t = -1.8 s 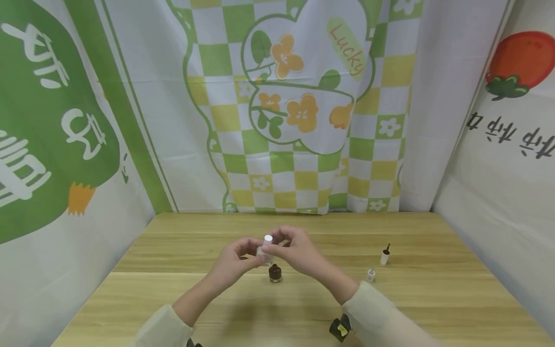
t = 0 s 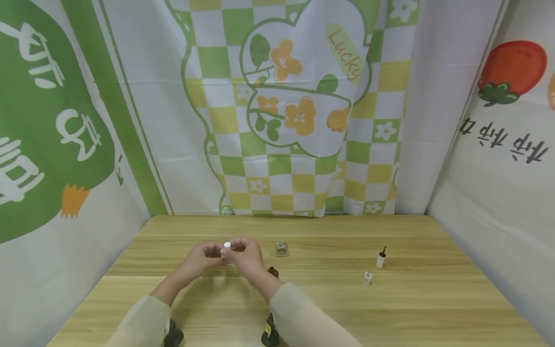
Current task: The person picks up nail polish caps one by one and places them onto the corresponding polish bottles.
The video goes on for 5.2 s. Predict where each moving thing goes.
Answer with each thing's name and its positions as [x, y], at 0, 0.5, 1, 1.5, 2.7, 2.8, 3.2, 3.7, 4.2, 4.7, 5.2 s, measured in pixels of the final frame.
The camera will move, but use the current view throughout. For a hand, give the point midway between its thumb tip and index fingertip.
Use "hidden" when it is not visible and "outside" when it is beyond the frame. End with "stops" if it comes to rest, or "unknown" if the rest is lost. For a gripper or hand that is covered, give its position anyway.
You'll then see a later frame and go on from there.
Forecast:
left hand: [222, 254] [223, 255] [223, 257] [223, 260] [222, 259] [222, 258] [222, 254] [220, 245] [221, 241] [232, 244] [241, 252]
right hand: [220, 246] [220, 248] [221, 251] [221, 253] [220, 250] [220, 249] [221, 242] [223, 233] [227, 228] [243, 230] [273, 233]

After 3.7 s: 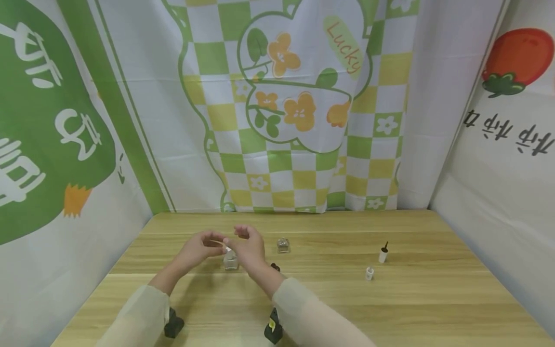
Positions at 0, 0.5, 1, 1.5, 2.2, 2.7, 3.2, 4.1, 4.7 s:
left hand: [221, 242] [222, 239] [233, 242] [242, 249] [250, 255] [258, 259] [264, 264] [268, 270] [268, 270]
right hand: [223, 231] [228, 226] [243, 228] [273, 230] [326, 226] [366, 226] [384, 232] [371, 252] [371, 254]

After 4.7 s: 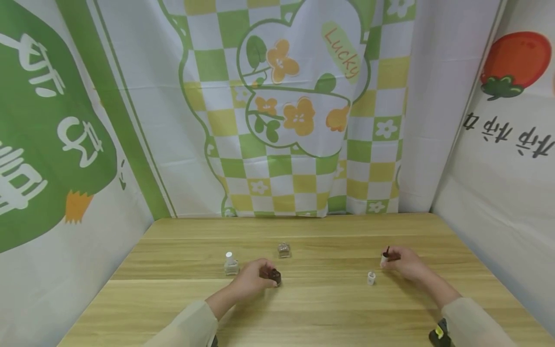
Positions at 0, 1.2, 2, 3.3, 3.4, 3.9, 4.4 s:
dark brown nail polish bottle: [274, 277] [273, 277] [273, 269] [288, 270] [289, 271] [295, 276] [300, 279]
white cap with dark brush: [384, 260] [387, 259] [386, 249] [365, 255] [363, 258] [356, 266] [350, 273]
left hand: [269, 275] [269, 276] [268, 268] [281, 268] [283, 269] [290, 276] [295, 279]
right hand: [373, 258] [375, 257] [374, 249] [352, 254] [350, 256] [342, 265] [336, 273]

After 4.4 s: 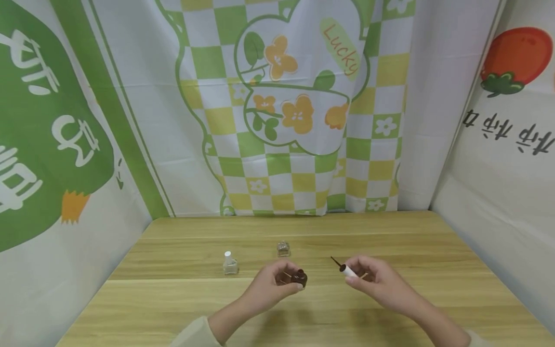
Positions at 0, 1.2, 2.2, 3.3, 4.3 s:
dark brown nail polish bottle: [299, 279] [304, 284] [306, 286] [310, 288] [310, 289]
white cap with dark brush: [349, 273] [346, 271] [338, 274] [329, 273] [322, 277]
left hand: [294, 278] [300, 284] [303, 285] [305, 287] [306, 288]
right hand: [335, 273] [329, 270] [322, 275] [314, 276] [307, 278]

